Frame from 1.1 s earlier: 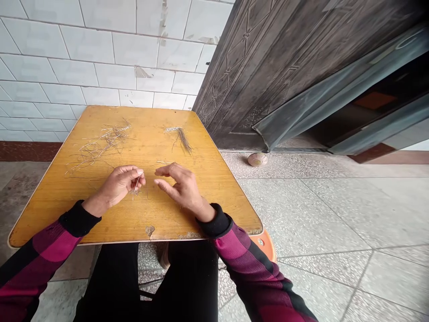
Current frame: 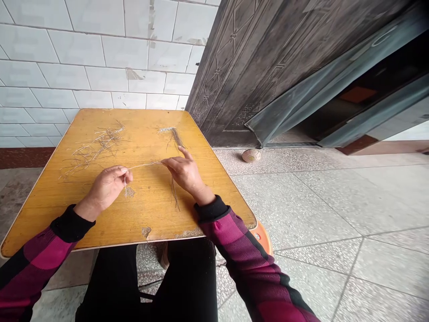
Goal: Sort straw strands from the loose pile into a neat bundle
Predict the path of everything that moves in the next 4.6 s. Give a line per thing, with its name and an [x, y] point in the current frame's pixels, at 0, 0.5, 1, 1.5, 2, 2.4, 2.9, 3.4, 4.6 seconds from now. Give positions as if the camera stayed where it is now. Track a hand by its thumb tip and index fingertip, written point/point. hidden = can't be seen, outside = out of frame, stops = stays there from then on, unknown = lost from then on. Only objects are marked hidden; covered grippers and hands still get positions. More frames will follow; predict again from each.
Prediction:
thin straw strand: [144, 165] [130, 168] [128, 172] [144, 183] [146, 189] [146, 190] [140, 193] [134, 201] [158, 185]
left hand: [127, 171]/[126, 177] [108, 155]/[105, 160] [118, 162]/[113, 172] [135, 172]/[131, 182] [133, 176]/[133, 179] [130, 172]/[131, 175] [127, 172]/[128, 175] [119, 168]/[120, 172] [127, 165]/[127, 158]
right hand: [166, 163]/[160, 166] [158, 178]/[158, 185] [162, 168]/[161, 172] [141, 186]/[146, 188] [140, 187]/[142, 187] [143, 188]/[137, 179] [139, 195]/[133, 181] [138, 216]/[129, 205] [155, 174]/[160, 180]

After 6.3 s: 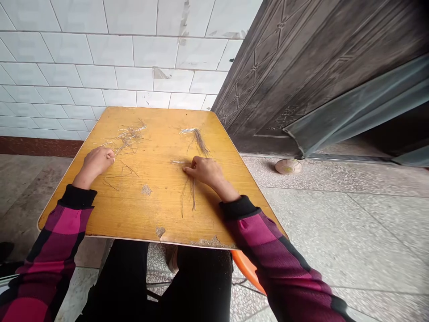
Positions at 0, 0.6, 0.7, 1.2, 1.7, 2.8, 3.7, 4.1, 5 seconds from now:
thin straw strand: hidden hidden hidden [111, 162] [106, 153] [162, 198] [164, 209] [161, 193] [154, 190]
left hand: [113, 160]/[114, 161] [120, 190]/[110, 188] [118, 185]/[109, 185] [117, 151]/[110, 162] [110, 143]/[106, 154] [164, 183]/[159, 193] [162, 189]/[157, 196] [154, 174]/[141, 180] [139, 164]/[128, 167]
right hand: [186, 167]/[193, 168] [194, 164]/[196, 164] [194, 164]/[196, 164] [194, 164]/[196, 164] [196, 163]/[197, 162] [163, 186]/[163, 193] [162, 192]/[154, 197] [162, 198]/[163, 203] [167, 216]/[166, 217]

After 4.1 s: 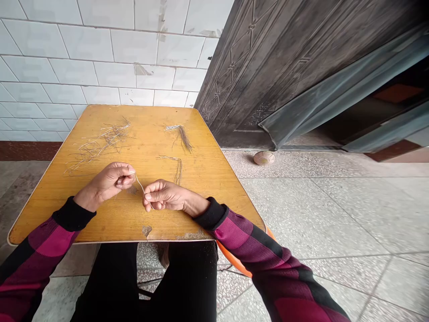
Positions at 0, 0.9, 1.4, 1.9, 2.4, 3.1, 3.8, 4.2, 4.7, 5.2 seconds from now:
thin straw strand: [143, 191] [137, 189] [128, 182] [138, 180] [144, 190] [150, 204] [152, 202] [146, 197] [153, 187] [176, 178]
left hand: [136, 173]/[123, 180] [121, 163]/[109, 167] [112, 157]/[100, 162] [130, 166]/[120, 171] [127, 167]/[116, 171] [142, 177]/[134, 184] [136, 173]/[136, 177] [131, 164]/[130, 167] [125, 157]/[125, 158] [133, 168]/[131, 162]
right hand: [145, 197]/[147, 202] [151, 214]/[151, 215] [159, 209]/[162, 211] [144, 199]/[148, 203] [147, 198]/[150, 203] [139, 185]/[141, 187] [142, 181]/[144, 184] [138, 193]/[139, 192] [149, 197]/[146, 188] [176, 187]/[176, 178]

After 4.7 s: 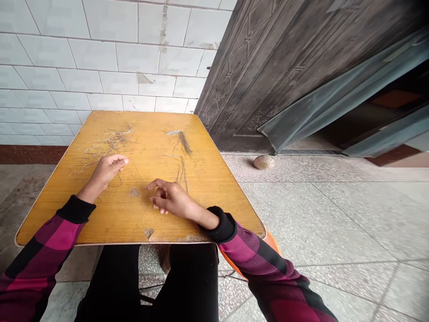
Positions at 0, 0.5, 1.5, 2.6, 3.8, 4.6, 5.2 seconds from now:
thin straw strand: [156, 191] [178, 182] [177, 182] hidden hidden hidden hidden
small bunch of straw strands: [183, 172] [183, 172] [183, 180] [172, 182] [178, 142] [176, 142] hidden
left hand: [129, 161]/[128, 162] [136, 172]/[134, 166] [143, 183]/[145, 175] [141, 183]/[144, 182] [140, 184]/[144, 186] stops
right hand: [151, 200]/[149, 191] [178, 191]/[178, 182] [182, 168]/[184, 164] [176, 169]/[173, 165] [177, 134]/[175, 135] [172, 138]/[173, 128] [180, 140]/[180, 128]

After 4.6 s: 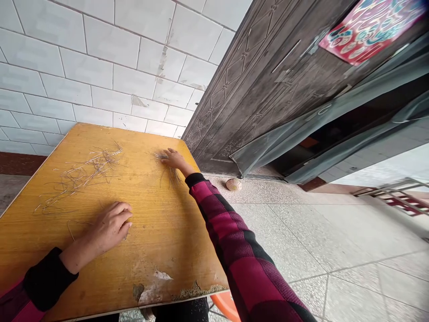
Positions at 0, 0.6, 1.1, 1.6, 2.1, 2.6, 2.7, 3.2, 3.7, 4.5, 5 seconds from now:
thin straw strand: hidden hidden hidden [89, 222] [104, 229] [140, 219] [151, 238] [145, 214] [145, 216] [147, 200] [162, 258]
left hand: [128, 220]/[132, 222] [127, 219]/[131, 223] [126, 217]/[129, 220] [76, 205]/[82, 204] [100, 207]/[102, 214] [136, 218]/[136, 216] [140, 218]/[137, 218] [139, 211]/[134, 215] [140, 216]/[135, 222] [115, 197]/[112, 204] [140, 219]/[135, 225]
right hand: [162, 161]/[163, 152] [169, 165]/[170, 152] [170, 168]/[170, 153] [144, 208]/[139, 195] [144, 215]/[138, 208] [145, 212]/[142, 214] [146, 217]/[143, 218] [150, 212]/[149, 206] [148, 211]/[142, 206] [171, 190]/[167, 190] [142, 226]/[142, 231]

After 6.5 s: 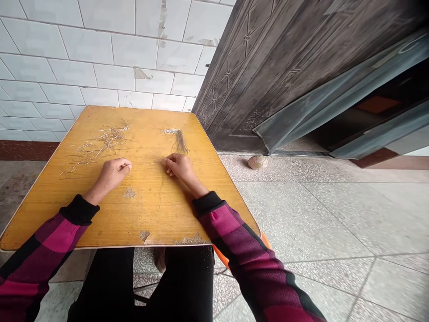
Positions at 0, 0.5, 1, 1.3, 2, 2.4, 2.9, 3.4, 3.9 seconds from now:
thin straw strand: [163, 179] [159, 182] [156, 184] [157, 189] stops
bent straw strand: hidden hidden hidden [72, 168] [94, 155] [131, 173] [160, 185] [155, 156] [147, 152]
left hand: [129, 167]/[131, 169] [87, 167]/[89, 170] unknown
right hand: [165, 161]/[165, 163] [165, 160]/[163, 161] [163, 163]/[161, 164] [162, 164]/[160, 165] [162, 165]/[159, 166] [151, 165]/[152, 171] [144, 186]/[145, 185] [157, 172]/[158, 170] [153, 183]/[152, 182]

